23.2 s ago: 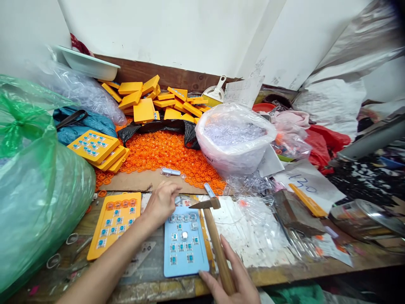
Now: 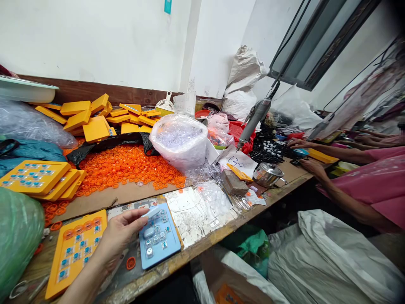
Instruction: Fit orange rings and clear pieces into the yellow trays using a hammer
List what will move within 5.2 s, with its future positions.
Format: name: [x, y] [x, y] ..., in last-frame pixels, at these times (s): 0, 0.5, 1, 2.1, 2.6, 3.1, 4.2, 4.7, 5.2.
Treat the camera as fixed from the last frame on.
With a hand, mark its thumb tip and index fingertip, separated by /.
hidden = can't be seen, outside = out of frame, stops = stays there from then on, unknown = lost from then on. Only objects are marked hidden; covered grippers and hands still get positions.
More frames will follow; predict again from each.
wooden-handled hammer: hidden hidden [210, 222] [177, 223] [175, 227] [172, 230] hidden [185, 222] [185, 222]
light blue keypad tray: [158, 235] [158, 235] [158, 235] [158, 235] [158, 235] [158, 235] [162, 227] [225, 184] [194, 187]
long light blue key piece: [154, 211] [175, 203] [160, 206] [155, 219] [151, 231] [151, 231] hidden [218, 179] [206, 180]
left hand: [151, 216]/[150, 211] [179, 210]/[167, 195] [159, 212]/[154, 202] [150, 220]/[151, 222] [150, 220]/[149, 222] [147, 217]/[146, 222] [148, 236]/[160, 212] unknown

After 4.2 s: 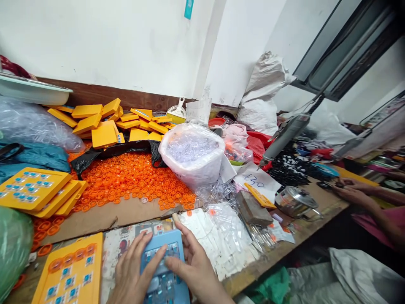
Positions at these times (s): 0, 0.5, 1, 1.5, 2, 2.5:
light blue keypad tray: [165, 270] [245, 215] [206, 214] [210, 213] stops
long light blue key piece: hidden [236, 206] [221, 206] [206, 207] stops
right hand: [170, 257]/[173, 223] [240, 196]/[246, 184] [201, 209]/[201, 204] [173, 235]/[170, 221] [134, 208]/[136, 201] [211, 218]/[206, 211]

